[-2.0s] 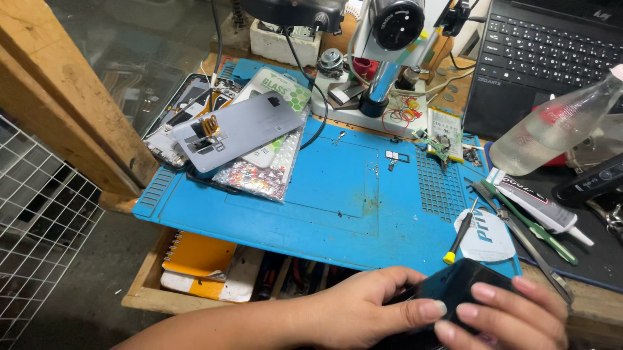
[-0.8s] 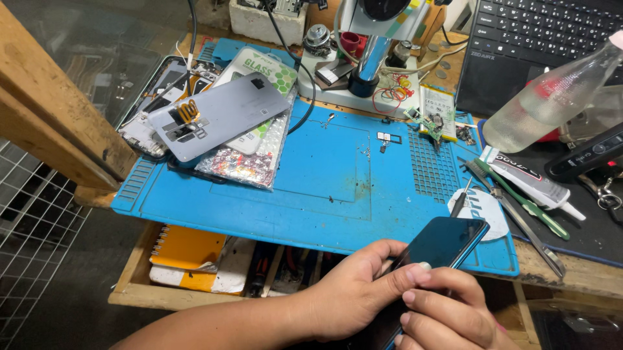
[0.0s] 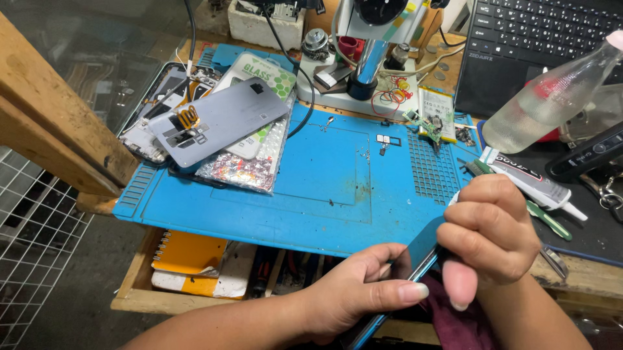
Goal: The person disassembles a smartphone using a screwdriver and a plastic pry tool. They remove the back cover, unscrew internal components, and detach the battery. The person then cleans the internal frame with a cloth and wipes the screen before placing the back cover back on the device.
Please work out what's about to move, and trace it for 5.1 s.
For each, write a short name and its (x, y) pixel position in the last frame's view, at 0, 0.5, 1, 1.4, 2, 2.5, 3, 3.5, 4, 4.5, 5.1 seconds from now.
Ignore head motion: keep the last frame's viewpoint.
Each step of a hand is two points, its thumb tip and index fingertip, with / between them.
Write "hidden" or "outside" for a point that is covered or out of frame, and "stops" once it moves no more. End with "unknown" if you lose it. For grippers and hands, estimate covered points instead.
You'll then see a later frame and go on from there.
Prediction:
blue smartphone without back cover: (404, 275) (403, 274) (389, 264) (387, 264) (395, 280) (368, 257) (351, 239) (365, 254) (362, 254) (354, 248) (359, 250)
black screwdriver with yellow cap: (455, 210) (455, 210) (455, 210) (455, 210) (455, 210) (455, 210) (511, 202) (499, 202) (483, 199) (455, 185) (455, 174)
left hand: (416, 290)/(417, 277) (404, 282)/(425, 272) (387, 267)/(424, 260) (366, 268)/(430, 251) (328, 288)/(428, 304) (337, 256)/(421, 232) (335, 226)/(387, 183) (345, 258)/(400, 194) (342, 252)/(399, 198) (333, 238)/(390, 195) (340, 246)/(390, 192)
right hand: (440, 307)/(439, 227) (468, 269)/(450, 208) (474, 174)/(451, 188) (489, 187)/(443, 183) (589, 220)/(477, 219) (489, 217)/(461, 191) (491, 198)/(506, 181) (469, 202)/(541, 181) (465, 215)/(513, 187) (442, 182)/(461, 170) (464, 169)/(483, 146)

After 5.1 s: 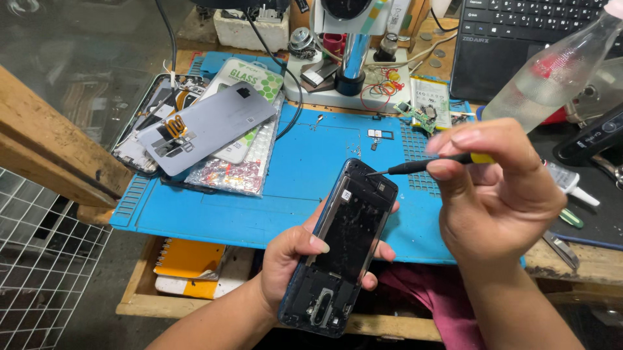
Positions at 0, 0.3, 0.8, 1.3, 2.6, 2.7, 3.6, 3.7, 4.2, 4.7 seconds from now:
blue smartphone without back cover: (341, 247) (340, 247) (341, 247) (345, 245) (325, 179) (324, 179) (316, 181) stops
black screwdriver with yellow cap: (428, 163) (418, 162) (421, 160) (423, 163) (427, 153) (427, 153) (415, 159) (405, 155) stops
left hand: (318, 244)/(373, 185) (321, 242)/(372, 185) (321, 240)/(373, 187) (325, 240)/(377, 189) (344, 161)/(360, 120) (341, 161)/(358, 119) (324, 165)/(354, 128) (324, 170)/(355, 130) (321, 165)/(351, 131) (319, 170)/(354, 136)
right hand: (438, 158)/(457, 131) (443, 157)/(452, 129) (441, 165)/(451, 130) (431, 165)/(458, 136) (401, 157)/(396, 134) (401, 155)/(397, 133) (391, 155)/(389, 136) (396, 149)/(397, 150) (387, 153)/(400, 135) (398, 151)/(402, 147)

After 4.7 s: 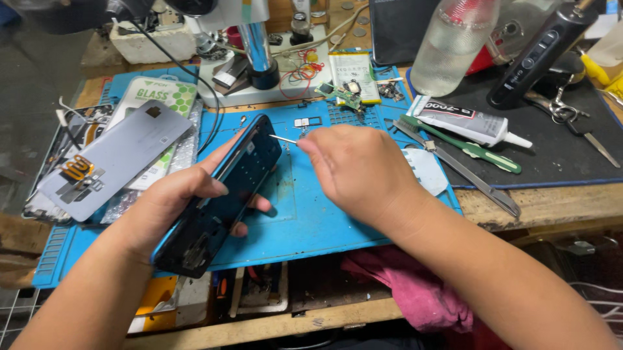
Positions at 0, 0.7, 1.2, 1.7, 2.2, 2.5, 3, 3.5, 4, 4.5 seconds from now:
blue smartphone without back cover: (222, 196) (232, 213) (232, 216) (234, 218) (233, 220) (234, 220) (233, 221) (232, 220) (256, 224) (260, 222)
black screwdriver with yellow cap: (307, 146) (308, 149) (318, 152) (323, 149) (327, 148) (317, 145) (320, 147) (325, 148) (347, 143) (341, 157)
left hand: (217, 189)/(262, 138) (248, 156)/(276, 129) (257, 154)/(285, 140) (261, 154)/(282, 142) (261, 157)/(279, 146) (266, 157)/(284, 145) (266, 157)/(284, 145) (263, 157)/(282, 144) (275, 162)/(297, 132) (277, 159)/(305, 159)
right hand: (299, 147)/(303, 142) (297, 159)/(299, 144) (296, 167)/(307, 143) (299, 174)/(309, 119) (297, 168)/(316, 110) (315, 169)/(321, 165) (315, 166)/(315, 156) (314, 164)/(313, 148) (337, 155)/(339, 143) (337, 169)/(339, 158)

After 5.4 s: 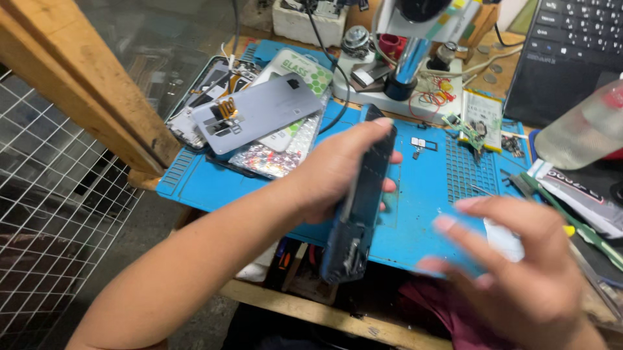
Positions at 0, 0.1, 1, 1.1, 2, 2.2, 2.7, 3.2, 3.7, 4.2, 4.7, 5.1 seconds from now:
blue smartphone without back cover: (360, 199) (368, 238) (368, 233) (362, 234) (374, 209) (369, 204) (397, 160) (390, 169) (377, 155) (359, 155) (342, 152) (333, 151)
left hand: (385, 123)/(398, 148) (419, 140)/(417, 160) (398, 145)/(420, 178) (401, 141)/(437, 162) (419, 138)/(435, 166) (407, 134)/(424, 147) (405, 110)/(439, 152) (382, 136)/(423, 131) (352, 138)/(392, 104) (334, 140)/(388, 88) (304, 149)/(376, 102) (308, 161)/(368, 94)
right hand: (427, 263)/(448, 231) (365, 298)/(370, 292) (352, 263)/(371, 225) (356, 263)/(378, 212) (425, 162)/(432, 120) (434, 100)/(430, 105) (462, 64)/(455, 88) (447, 84)/(444, 96) (455, 49)/(423, 90) (383, 143)/(398, 114) (370, 156)/(382, 150) (364, 175)/(374, 166)

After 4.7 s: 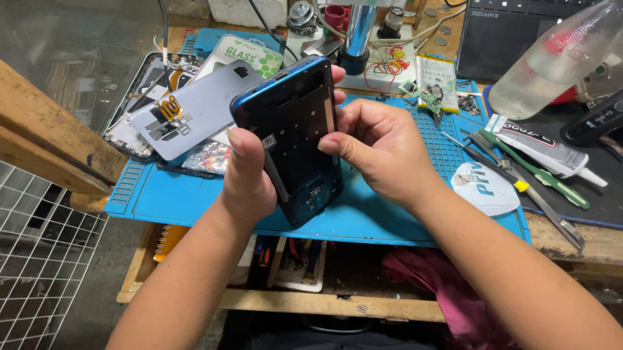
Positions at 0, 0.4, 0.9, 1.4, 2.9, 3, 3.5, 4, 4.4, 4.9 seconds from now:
blue smartphone without back cover: (292, 141) (281, 141) (282, 155) (332, 197) (340, 174) (342, 166) (231, 103) (179, 92) (179, 84) (187, 86)
left hand: (231, 143)/(323, 82) (235, 159)/(313, 72) (240, 249)/(304, 98) (321, 152)/(387, 150) (314, 176)/(391, 142) (312, 171)/(387, 138) (162, 102)/(265, 64) (98, 95)/(213, 55) (100, 89)/(208, 45) (101, 93)/(211, 43)
right hand: (326, 142)/(339, 135) (322, 164)/(332, 153) (342, 131)/(342, 140) (350, 155)/(396, 127) (420, 37)/(413, 75) outside/(413, 69) (329, 253)/(378, 172) (283, 335)/(267, 241) (281, 269)/(293, 176) (269, 305)/(244, 219)

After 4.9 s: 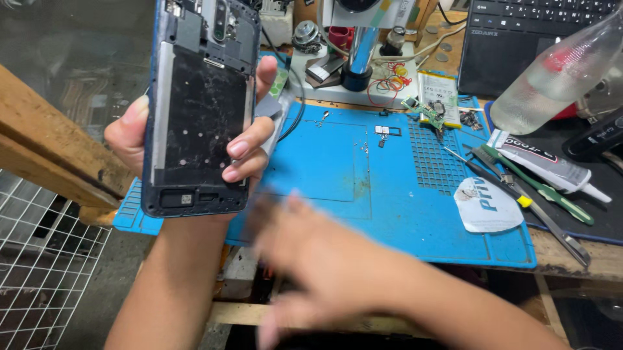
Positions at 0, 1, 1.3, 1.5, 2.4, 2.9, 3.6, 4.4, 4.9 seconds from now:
blue smartphone without back cover: (201, 105) (345, 184) (370, 193) (386, 187) (389, 184) (379, 182) (380, 175) (376, 171) (331, 155)
left hand: (120, 113)/(226, 64) (317, 194)/(392, 151) (340, 208)/(405, 180) (349, 180)/(406, 194) (355, 181)/(406, 172) (340, 168)/(400, 169) (339, 164)/(399, 167) (331, 169)/(392, 168) (285, 170)/(366, 143)
right hand: (276, 321)/(252, 233) (432, 176)/(461, 105) (437, 153)/(438, 99) (443, 153)/(452, 107) (383, 110)/(437, 106) (423, 70)/(431, 99) (444, 60)/(436, 96) (481, 36)/(436, 99) (345, 269)/(382, 142)

